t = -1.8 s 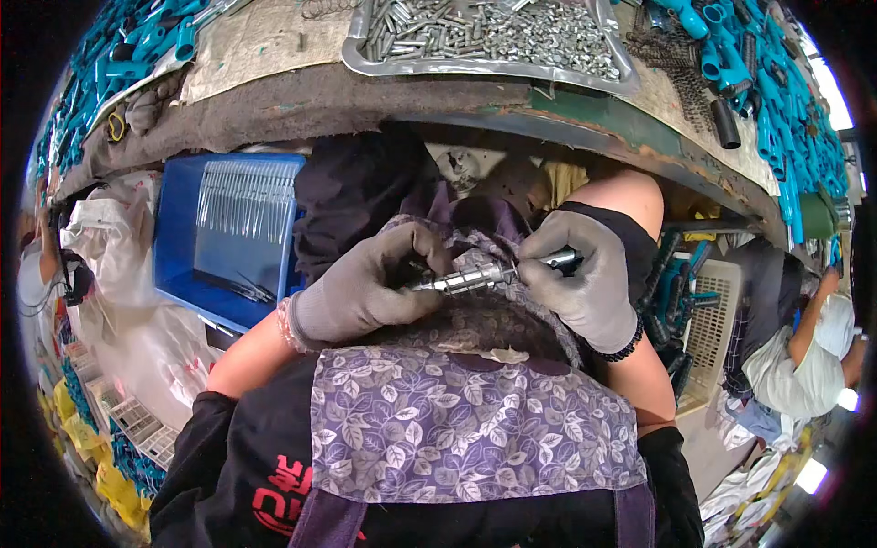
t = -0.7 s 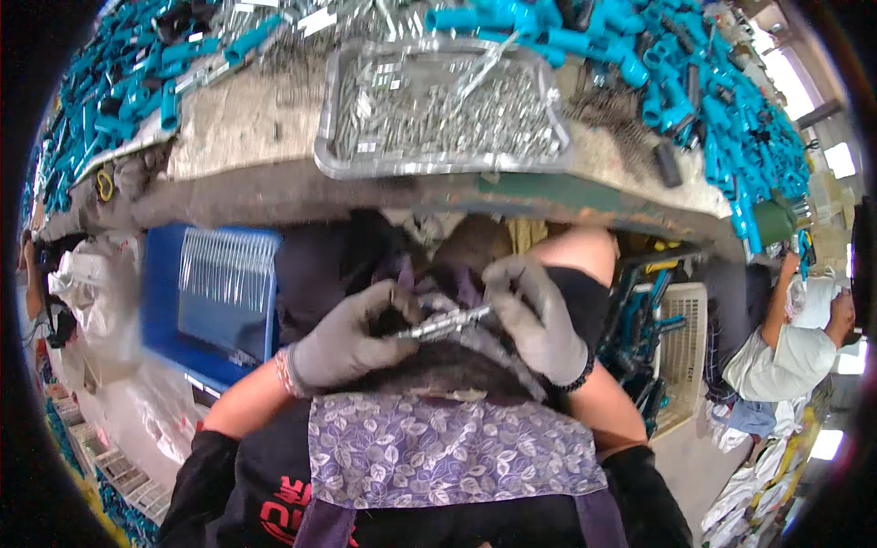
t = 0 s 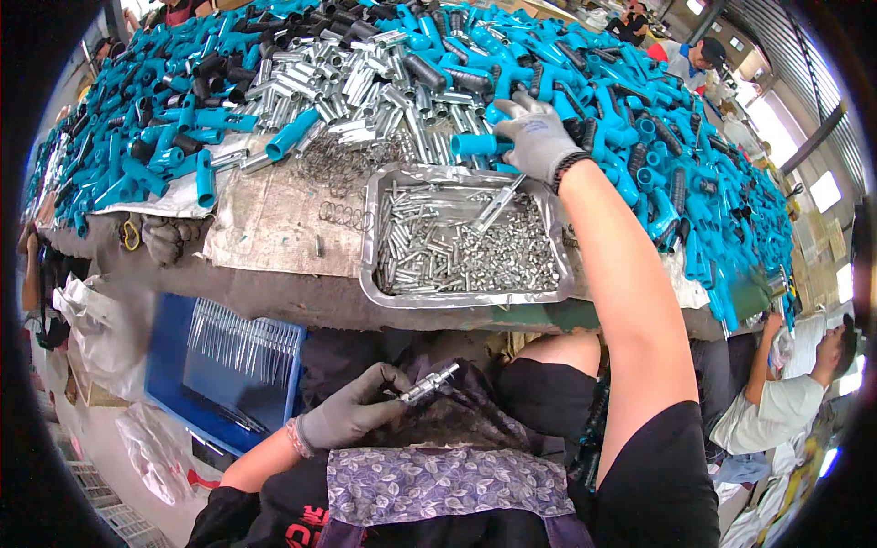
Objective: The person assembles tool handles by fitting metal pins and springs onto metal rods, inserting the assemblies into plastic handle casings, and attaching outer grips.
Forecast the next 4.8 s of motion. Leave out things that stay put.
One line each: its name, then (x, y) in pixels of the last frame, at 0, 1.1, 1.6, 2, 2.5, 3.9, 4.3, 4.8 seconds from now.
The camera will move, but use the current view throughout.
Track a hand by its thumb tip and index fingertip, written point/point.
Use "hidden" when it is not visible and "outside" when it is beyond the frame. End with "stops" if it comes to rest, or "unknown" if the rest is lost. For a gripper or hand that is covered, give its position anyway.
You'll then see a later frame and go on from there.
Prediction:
slotted silver metal tube: (422, 389) (405, 445) hidden hidden hidden hidden (372, 454) hidden
teal slotted tube casing: (480, 144) (469, 423) (438, 433) (408, 389) (402, 389) (429, 390) (426, 406) (419, 423)
small metal pin: hidden hidden hidden hidden hidden (452, 369) (450, 400) hidden
left hand: (404, 408)/(407, 392) (415, 427)/(425, 419) (410, 421)/(418, 400) (396, 417)/(412, 388) (395, 410)/(411, 399) (424, 418)/(414, 405) (420, 427)/(424, 413) (429, 439)/(434, 424)
right hand: (512, 148)/(498, 125) (490, 418)/(483, 405) (453, 428)/(447, 415) (415, 346)/(408, 328) (418, 248)/(406, 238) (460, 365)/(456, 373) (467, 398)/(469, 389) (439, 429)/(437, 417)

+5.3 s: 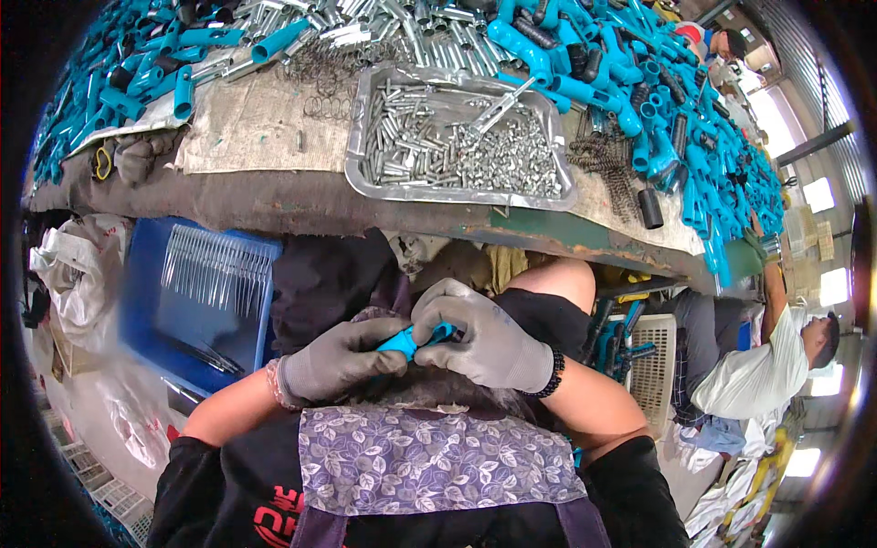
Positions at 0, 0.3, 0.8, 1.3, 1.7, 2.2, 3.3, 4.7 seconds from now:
slotted silver metal tube: hidden hidden hidden (378, 334) (402, 332) (393, 340) hidden (383, 376)
teal slotted tube casing: (411, 340) (412, 335) (428, 297) (427, 233) (441, 229) (435, 244) (439, 269) (414, 284)
left hand: (405, 364)/(418, 342) (407, 360)/(419, 340) (405, 324)/(426, 287) (411, 250)/(435, 232) (423, 249)/(439, 213) (422, 269)/(430, 231) (440, 318)/(426, 239) (379, 273)/(435, 291)
right hand: (421, 361)/(421, 340) (426, 354)/(427, 329) (530, 169)/(528, 147) (531, 173)/(528, 162) (478, 261)/(476, 239) (473, 271)/(463, 256) (446, 291)/(450, 281) (419, 311)/(419, 289)

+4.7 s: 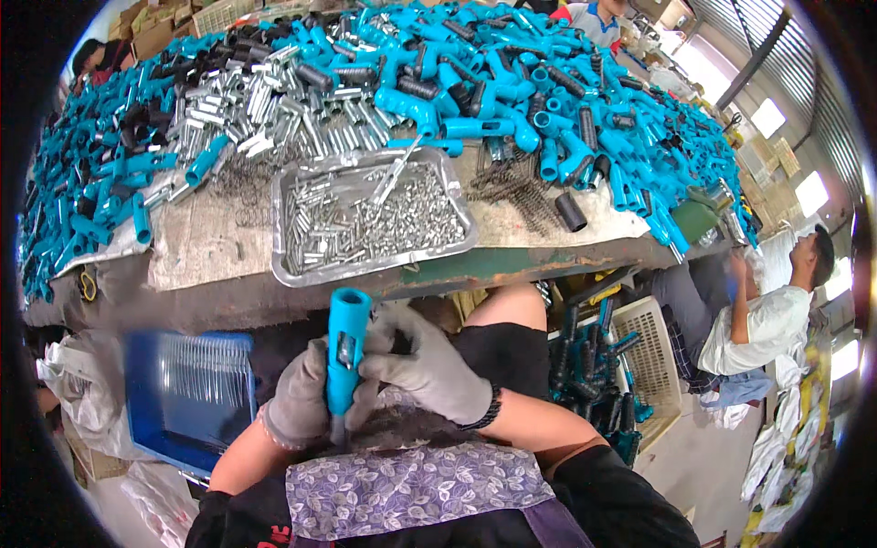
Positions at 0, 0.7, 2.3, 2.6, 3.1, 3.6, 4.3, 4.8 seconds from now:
teal slotted tube casing: (345, 349) (332, 353) (386, 385) (395, 405) (413, 388) (378, 373) (386, 374) (374, 352)
black grip sleeve: hidden hidden (447, 369) (406, 394) (418, 385) (382, 370) (390, 373) (376, 351)
dark coil spring: hidden hidden hidden hidden hidden hidden (435, 350) (407, 323)
left hand: (308, 347)/(372, 351) (316, 365)/(342, 348) (381, 410)/(374, 385) (384, 417)/(391, 393) (410, 405)/(419, 385) (376, 383)/(387, 377) (382, 387)/(393, 365) (378, 377)/(375, 348)
right hand: (355, 371)/(358, 352) (528, 208)/(528, 196) (436, 392)/(432, 342) (418, 416)/(400, 361) (481, 270)/(472, 247) (516, 177)/(506, 159) (440, 361)/(432, 340) (502, 123)/(500, 110)

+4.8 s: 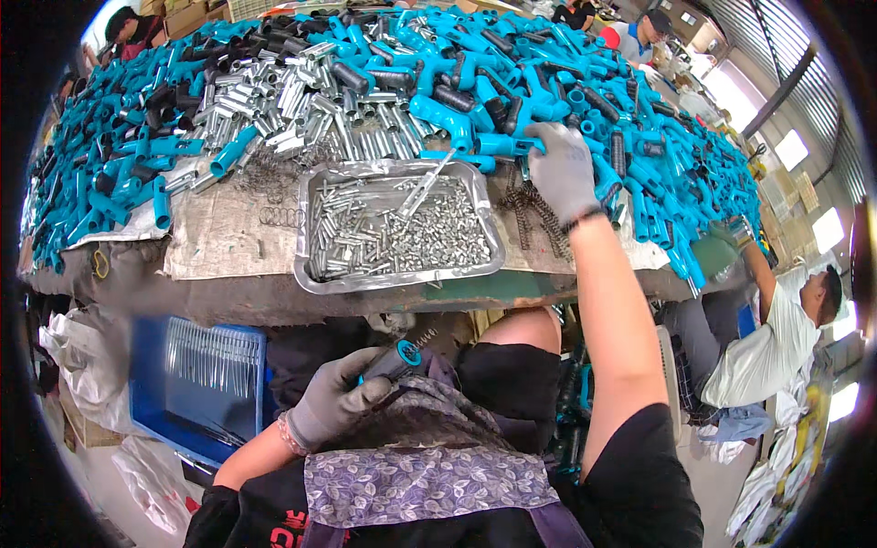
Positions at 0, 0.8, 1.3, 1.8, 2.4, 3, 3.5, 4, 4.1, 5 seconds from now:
teal slotted tube casing: (388, 364) (355, 384) (381, 431) (390, 429) (392, 408) (409, 426) (430, 425) (480, 421) (498, 430) hidden
black grip sleeve: (391, 363) (357, 382) (384, 431) (392, 428) (396, 406) (414, 427) (434, 425) (486, 419) (502, 428) hidden
dark coil spring: (423, 338) (391, 353) hidden hidden hidden hidden hidden hidden hidden hidden
teal pistol-shaped handle: hidden (462, 344) (463, 414) (495, 414) (489, 391) (492, 425) (493, 415) (559, 404) (582, 413) hidden
left hand: (391, 390)/(389, 360) (357, 405)/(355, 370) (370, 447)/(389, 423) (393, 452)/(396, 417) (401, 440)/(401, 392) (402, 439)/(411, 399) (421, 441)/(427, 406) (476, 461)/(471, 413) (493, 464)/(500, 409) (407, 403)/(415, 366)
right hand: (534, 145)/(532, 131) (497, 355)/(475, 326) (493, 420)/(473, 385) (510, 431)/(476, 395) (523, 384)/(501, 357) (519, 362)/(487, 329) (506, 374)/(484, 336) (577, 343)/(567, 323) (607, 348)/(596, 326) (635, 440)/(645, 431)

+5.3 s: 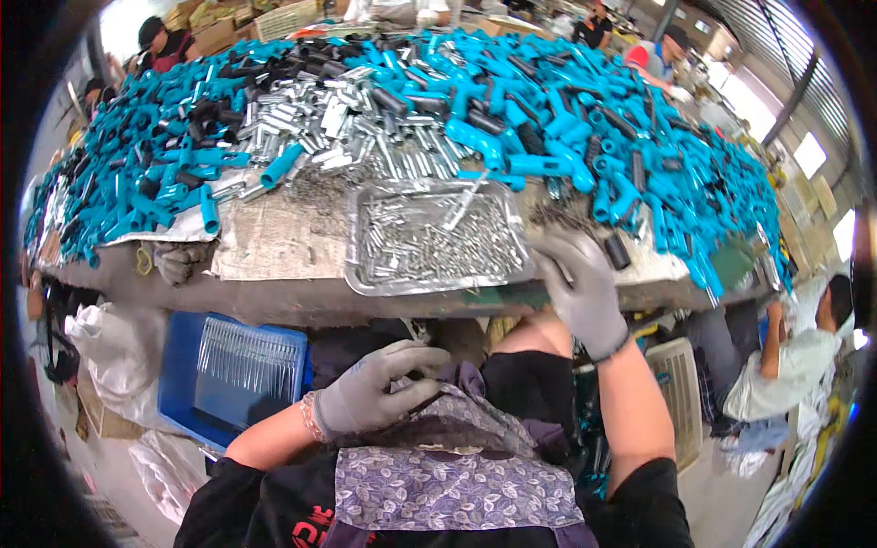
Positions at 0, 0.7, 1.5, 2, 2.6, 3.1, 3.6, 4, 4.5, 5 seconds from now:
slotted silver metal tube: hidden (568, 244) (537, 290) (425, 404) (342, 392) hidden hidden hidden (213, 338) (370, 354)
thin wire coil spring: hidden hidden hidden hidden (370, 366) hidden hidden hidden hidden (383, 334)
thin steel rod with thick end: hidden hidden hidden hidden hidden hidden hidden hidden (240, 344) (403, 387)
left hand: (432, 390)/(444, 361) (350, 164)/(360, 152) (389, 250)/(409, 205) (420, 415)/(420, 387) (317, 402)/(309, 397) (235, 369)/(237, 351) (218, 347)/(218, 349) (223, 346)/(220, 346) (233, 363)/(230, 354) (371, 402)/(369, 385)
right hand: (556, 271)/(550, 251) (581, 275)/(583, 250) (570, 333)/(567, 328) (351, 240)/(360, 202) (399, 369)/(387, 347) (427, 367)/(428, 323) (457, 362)/(457, 339) (459, 364)/(453, 346) (420, 366)/(415, 348) (393, 394)/(390, 383)

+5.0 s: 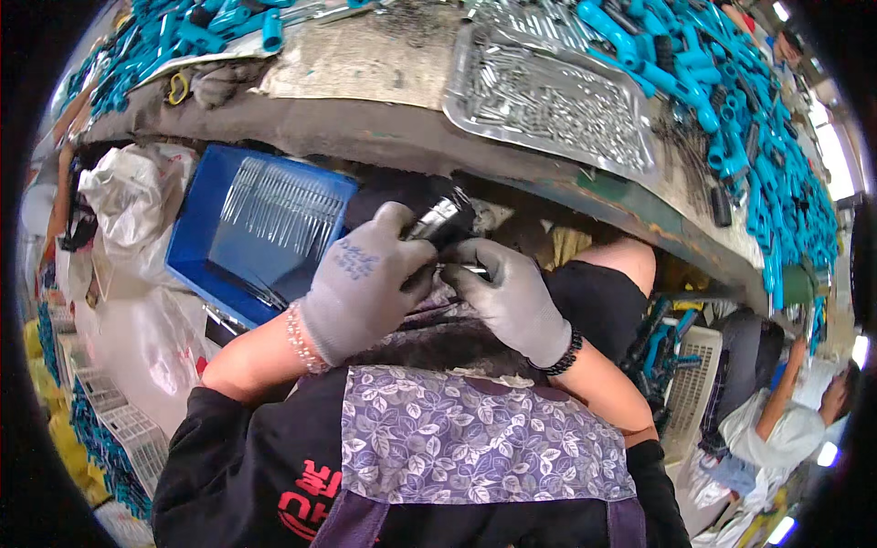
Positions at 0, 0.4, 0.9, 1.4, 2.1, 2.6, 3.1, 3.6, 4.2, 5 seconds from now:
slotted silver metal tube: (436, 218) (520, 261) (509, 304) (512, 306) (513, 311) (514, 311) (515, 308) (519, 304) (511, 301) (504, 305)
thin wire coil spring: (459, 196) (544, 250) (542, 305) (544, 307) (549, 313) (550, 314) (549, 310) (550, 306) (545, 302) (537, 309)
thin steel rod with thick end: (466, 269) (548, 311) (586, 305) (577, 307) (582, 308) (582, 312) (557, 311) (554, 304) (549, 302) (560, 311)
left hand: (422, 280)/(425, 257) (485, 306)/(504, 288) (470, 324)/(492, 288) (490, 325)/(489, 298) (484, 325)/(488, 302) (484, 322)/(484, 299) (485, 316)/(483, 296) (493, 315)/(496, 295) (480, 313)/(478, 294) (470, 318)/(470, 295)
right hand: (452, 275)/(450, 261) (556, 316)/(551, 310) (595, 304)/(601, 301) (557, 314)/(567, 305) (560, 310)/(575, 302) (561, 314)/(575, 306) (573, 300)/(556, 299) (571, 290)/(561, 289) (572, 294)/(557, 289) (547, 314)/(549, 299)

